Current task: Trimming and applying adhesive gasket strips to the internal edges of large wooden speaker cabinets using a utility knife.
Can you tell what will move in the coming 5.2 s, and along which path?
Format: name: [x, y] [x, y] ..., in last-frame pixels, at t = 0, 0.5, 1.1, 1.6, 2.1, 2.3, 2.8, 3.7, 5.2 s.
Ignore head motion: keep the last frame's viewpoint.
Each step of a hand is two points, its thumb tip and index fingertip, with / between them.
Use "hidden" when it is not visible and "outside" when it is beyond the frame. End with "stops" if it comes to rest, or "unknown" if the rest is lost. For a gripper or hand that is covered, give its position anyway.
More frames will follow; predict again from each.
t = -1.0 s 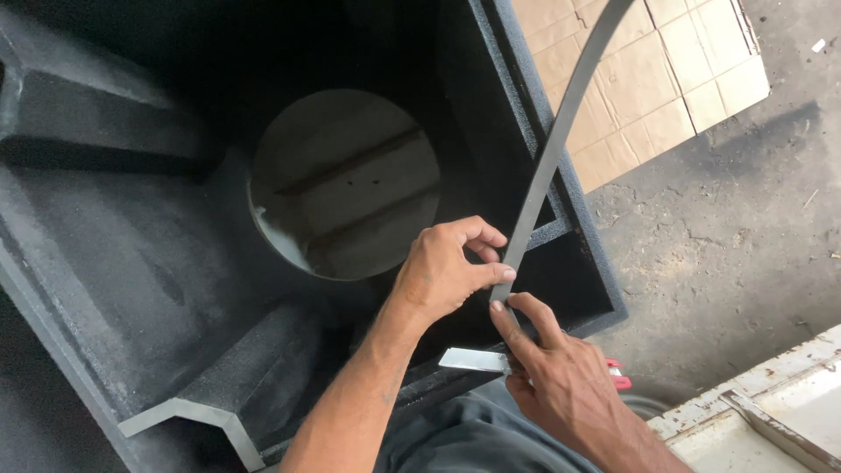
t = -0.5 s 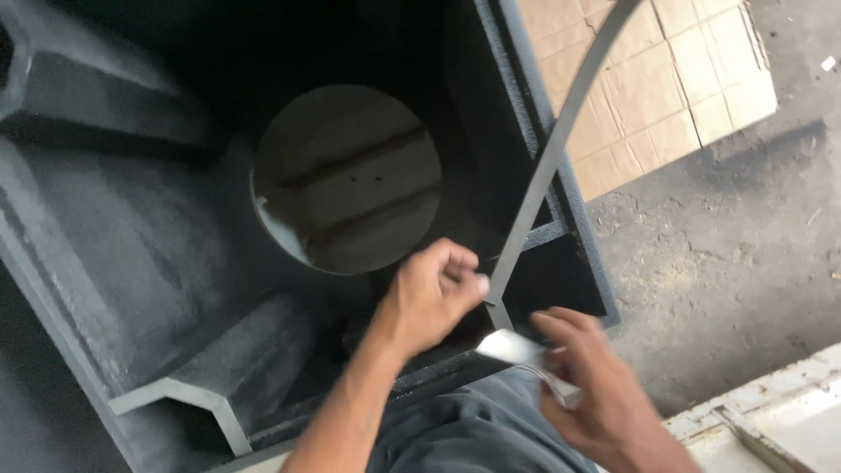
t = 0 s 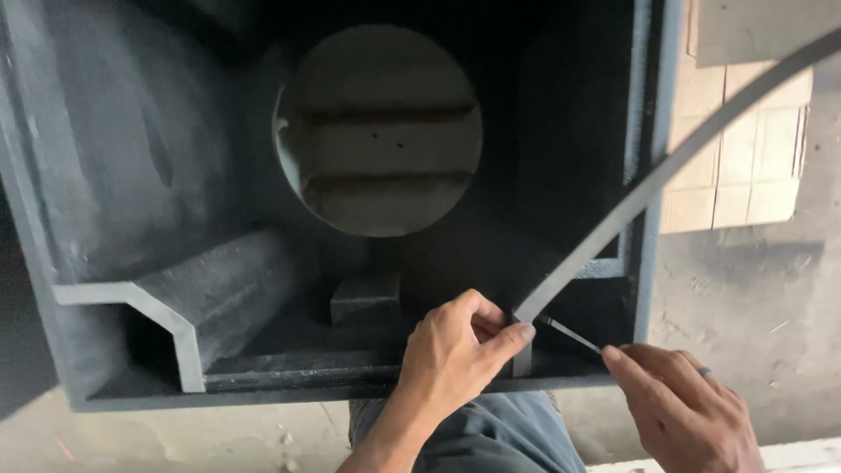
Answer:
red utility knife: [605, 352] [609, 350] [609, 352] [606, 349] [598, 352] [599, 353] [598, 353] [608, 364] [640, 380]
long gray gasket strip: [670, 166] [655, 184] [657, 182] [664, 177] [669, 170] [660, 174] [650, 177] [661, 172] [670, 173]
left hand: [530, 327]/[501, 333] [530, 321]/[505, 329] [530, 321]/[507, 328] [530, 321]/[510, 330] [534, 319]/[512, 334] [531, 320]/[512, 333] [528, 322]/[510, 333] [526, 326]/[502, 321] [536, 313]/[523, 317]
right hand: [628, 378]/[609, 354] [628, 369]/[602, 345] [625, 377]/[598, 345] [629, 368]/[594, 345] [634, 372]/[591, 349] [641, 373]/[590, 349] [643, 376]/[588, 348] [651, 391]/[600, 361] [610, 385]/[613, 349]

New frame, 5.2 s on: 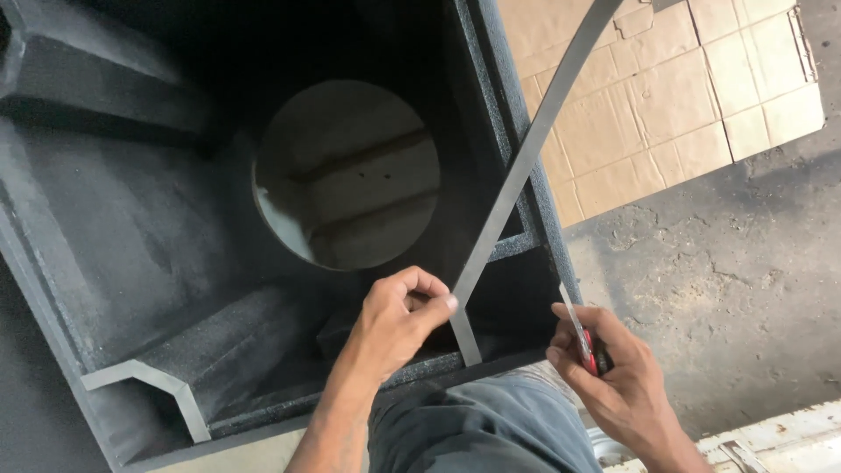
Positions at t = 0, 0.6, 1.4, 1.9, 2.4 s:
red utility knife: [583, 342] [586, 336] [589, 339] [586, 341] [465, 291]
long gray gasket strip: [532, 145] [529, 143] [538, 134] [531, 145] [515, 144]
left hand: [454, 303]/[447, 309] [445, 298]/[447, 305] [447, 320]/[450, 292] [449, 307]/[449, 308] [439, 323]/[440, 311]
right hand: [555, 353]/[554, 318] [557, 348]/[552, 313] [554, 346]/[552, 316] [552, 343]/[552, 312] [453, 305]/[442, 278]

